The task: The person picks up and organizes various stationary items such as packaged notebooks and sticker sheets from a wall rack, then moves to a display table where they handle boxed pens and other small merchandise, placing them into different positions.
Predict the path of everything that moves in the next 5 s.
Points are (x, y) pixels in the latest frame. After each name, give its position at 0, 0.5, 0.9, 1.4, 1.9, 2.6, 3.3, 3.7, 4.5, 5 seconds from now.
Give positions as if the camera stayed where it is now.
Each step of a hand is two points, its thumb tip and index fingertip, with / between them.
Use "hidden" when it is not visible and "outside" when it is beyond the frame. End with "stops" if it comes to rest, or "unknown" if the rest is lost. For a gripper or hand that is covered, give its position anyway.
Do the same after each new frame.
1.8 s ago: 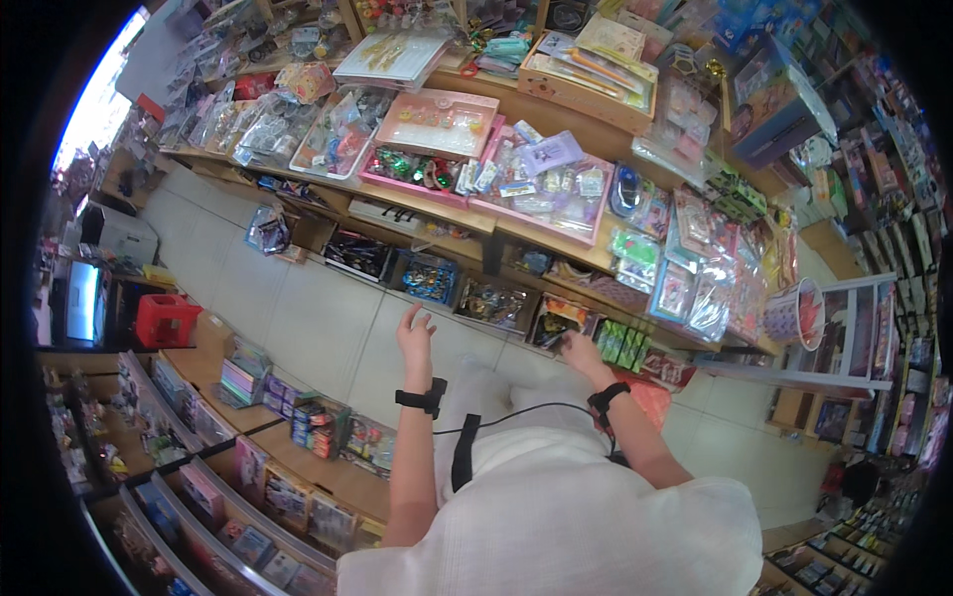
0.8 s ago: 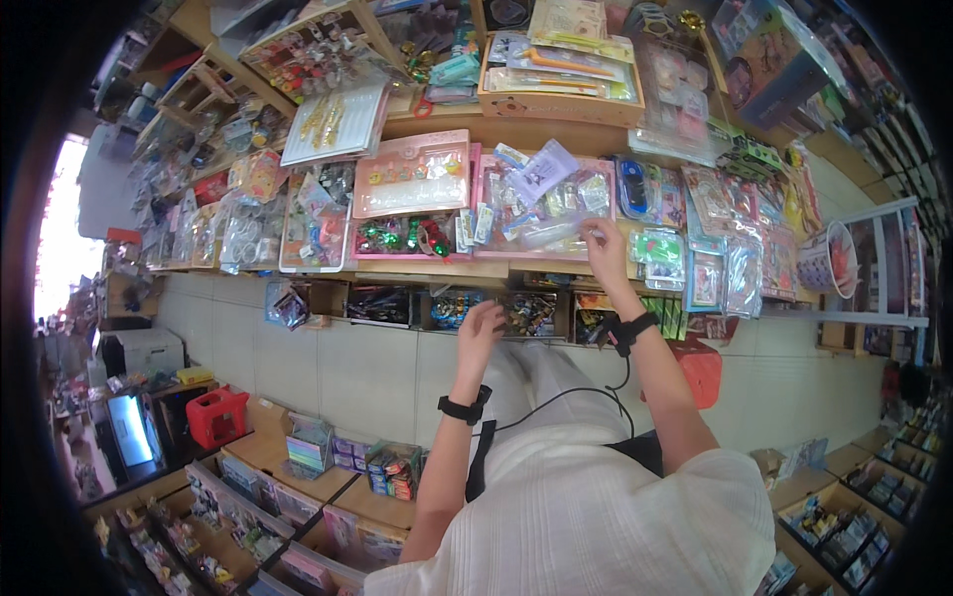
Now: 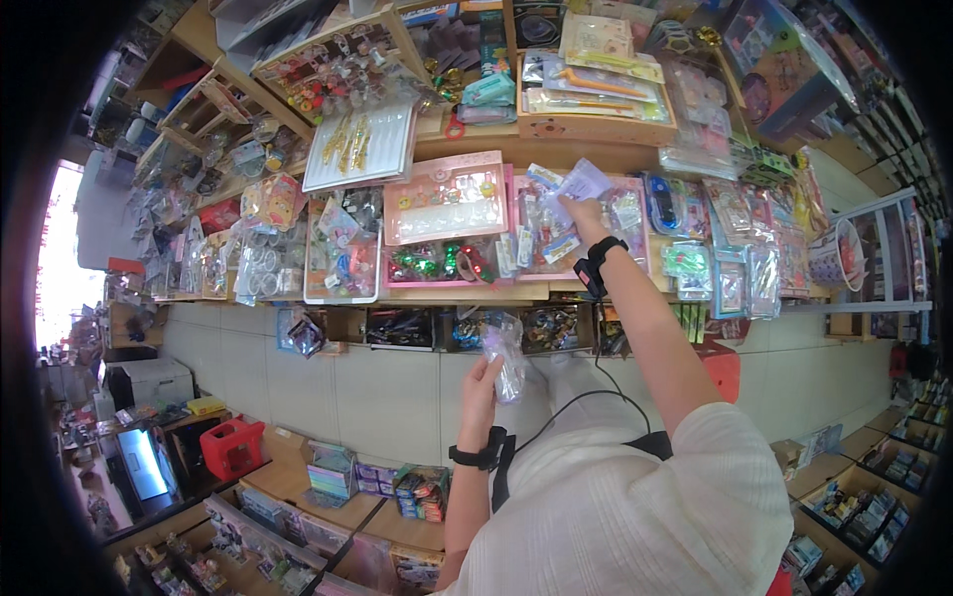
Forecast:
clear plastic packet: (503, 355) (567, 278) (626, 217) (633, 212) (592, 229) hidden hidden hidden hidden hidden
purple packaged notebook: (578, 188) (648, 232) (684, 323) (679, 313) (630, 250) (595, 212) stops
red and green sequin slap bracelet: (474, 264) (474, 264) (474, 264) (474, 264) (474, 264) (479, 278) (510, 289) (544, 303) (575, 320) (590, 322)
left hand: (500, 356)/(506, 351) (564, 285)/(562, 284) (623, 237)/(607, 222) (618, 241)/(633, 222) (582, 265)/(583, 245) (460, 328)/(455, 312) (502, 320)/(468, 296) (546, 353)/(516, 340) (566, 397)/(548, 396) (587, 405)/(581, 389)
right hand: (560, 198)/(569, 207) (655, 237)/(669, 239) (693, 323)/(704, 327) (691, 313)/(701, 317) (644, 264)/(654, 248) (472, 293)/(473, 270) (534, 318)/(530, 288) (572, 353)/(578, 315) (638, 383)/(645, 345) (648, 393)/(671, 340)

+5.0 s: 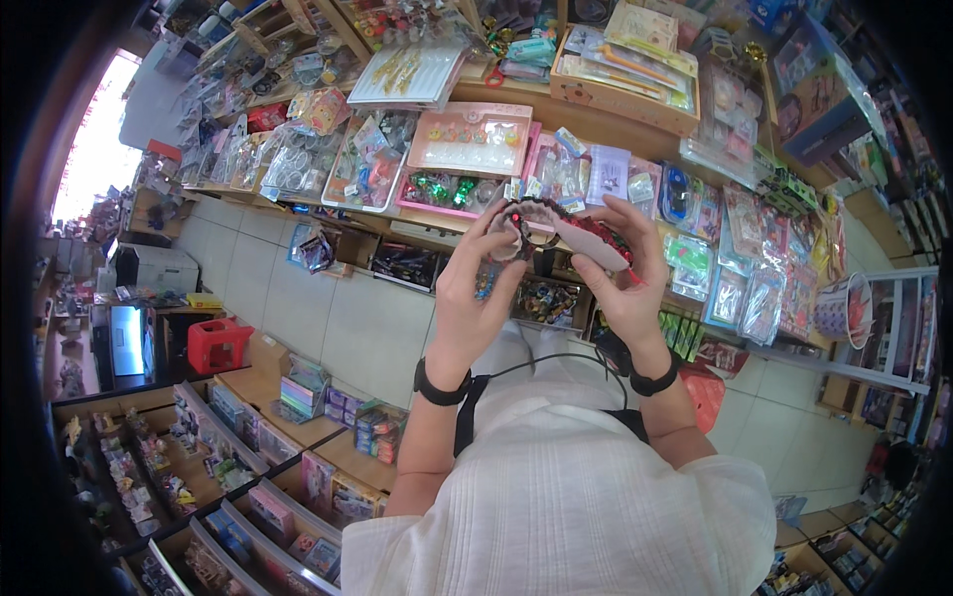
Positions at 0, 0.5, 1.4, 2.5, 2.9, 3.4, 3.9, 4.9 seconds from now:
red and green sequin slap bracelet: (557, 231) (543, 259) (505, 257) (456, 194) (451, 196) (459, 182) stops
small pink and blue packet: hidden hidden hidden (347, 157) (356, 163) (354, 162) (370, 147) (376, 154)
white pen display tray with pink header: (407, 73) (407, 73) (407, 73) (407, 73) (407, 73) (407, 73) (407, 73) (399, 104)
gold pen: hidden hidden hidden (409, 78) (409, 78) (409, 78) (409, 78) (396, 123)
gold pen: hidden hidden hidden (405, 70) (405, 70) (405, 70) (405, 70) (394, 112)
gold pen: hidden hidden hidden (389, 79) (389, 79) (389, 79) (389, 79) (378, 127)
left hand: (517, 264)/(509, 235) (535, 267)/(527, 242) (460, 257)/(475, 253) (386, 203)/(388, 189) (361, 166)/(360, 165) (333, 164)/(337, 165) (351, 147)/(343, 141) (360, 143)/(361, 141)
right hand: (575, 259)/(601, 203) (580, 283)/(569, 248) (479, 247)/(482, 227) (431, 205)/(427, 188) (415, 213)/(412, 192) (421, 213)/(420, 195) (436, 197)/(435, 179) (488, 248)/(491, 235)

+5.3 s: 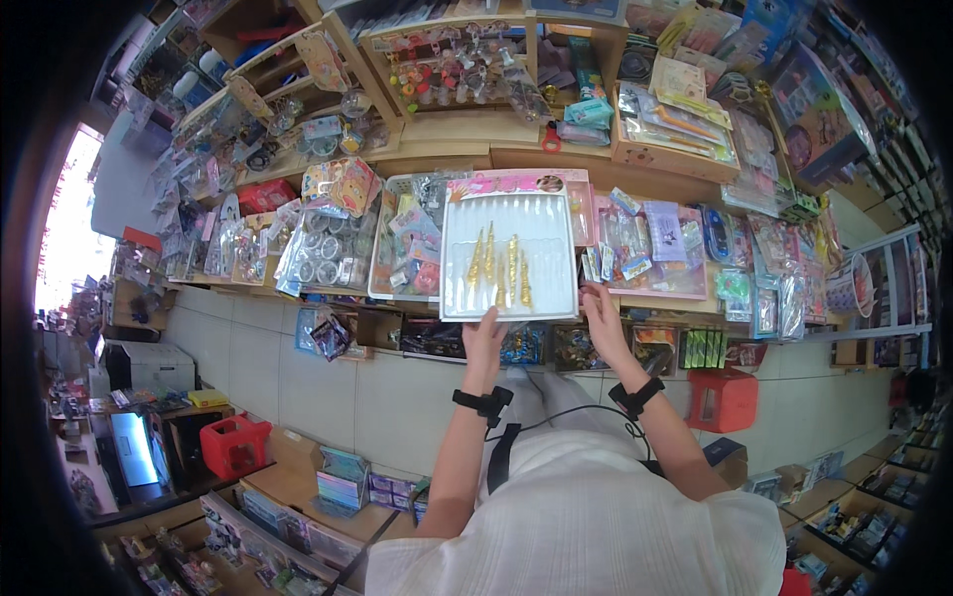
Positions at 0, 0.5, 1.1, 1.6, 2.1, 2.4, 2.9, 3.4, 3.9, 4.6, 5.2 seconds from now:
white pen display tray with pink header: (509, 247) (530, 242) (530, 247) (529, 237) stops
gold pen: (526, 279) (547, 275) (557, 250) (552, 302) (587, 255) (584, 255) (581, 247) stops
gold pen: (512, 262) (535, 259) stops
gold pen: (500, 286) (525, 278) stops
left hand: (493, 310)/(482, 300) (512, 303)/(516, 301) (510, 317)/(514, 313) (537, 317)/(532, 295) (562, 292)/(562, 279) (571, 297)/(575, 269) (563, 292)/(583, 265) stops
right hand: (582, 303)/(585, 289) (563, 302)/(574, 296) (564, 268)/(568, 268) (566, 285)/(570, 290) (588, 244)/(599, 231) (580, 243)/(588, 235) (582, 241)/(587, 234) (581, 242)/(582, 236) (577, 232)/(583, 223) (579, 233)/(582, 228) (582, 236)/(590, 220)

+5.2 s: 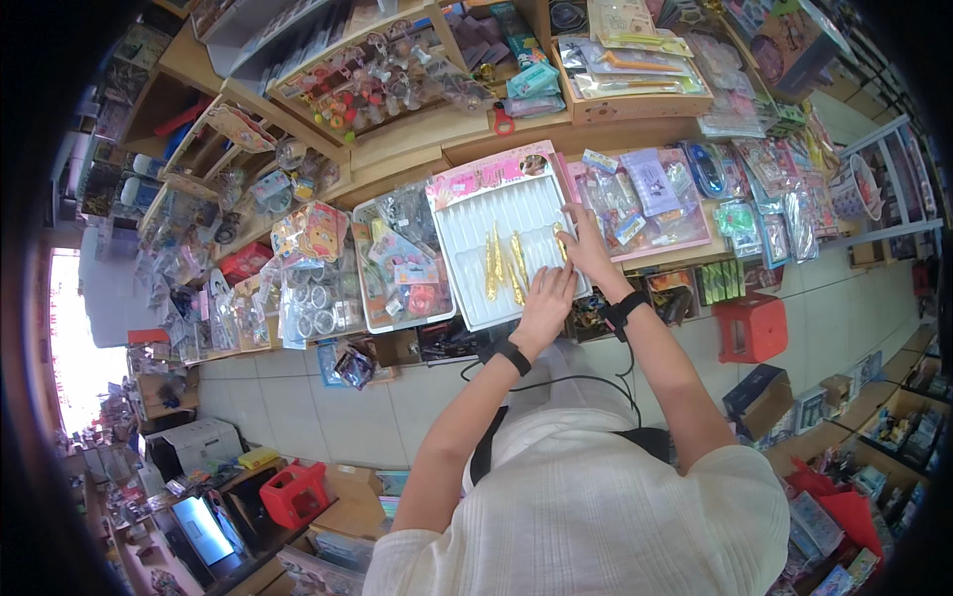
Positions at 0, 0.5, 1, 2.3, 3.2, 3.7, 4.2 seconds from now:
gold pen: (563, 244) (553, 252) hidden (564, 282) stops
gold pen: (518, 259) (518, 259) (528, 256) (551, 257) stops
left hand: (557, 302)/(574, 271) (551, 312)/(564, 281) (525, 336)/(528, 306) (549, 326)/(564, 290) (551, 317)/(561, 287) stops
right hand: (561, 233)/(565, 214) (550, 237)/(550, 224) (524, 243)/(528, 226) (546, 237)/(545, 233) stops

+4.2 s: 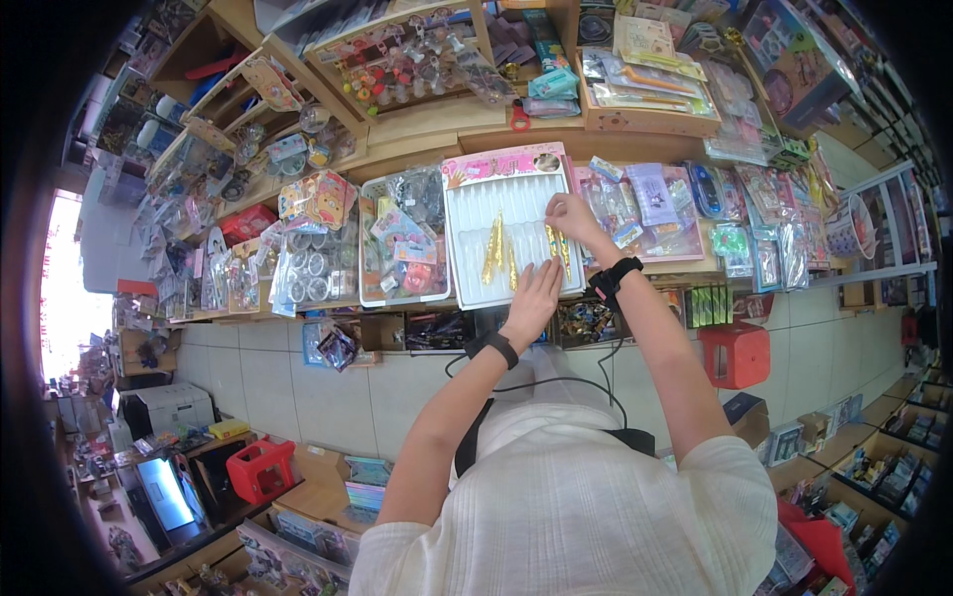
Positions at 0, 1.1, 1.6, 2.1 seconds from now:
left hand: (545, 298)/(558, 266) (548, 294)/(559, 265) (545, 299)/(559, 267) (522, 304)/(509, 276)
right hand: (546, 222)/(547, 218) (553, 232)/(567, 221) (554, 233)/(566, 222) (522, 282)/(510, 275)

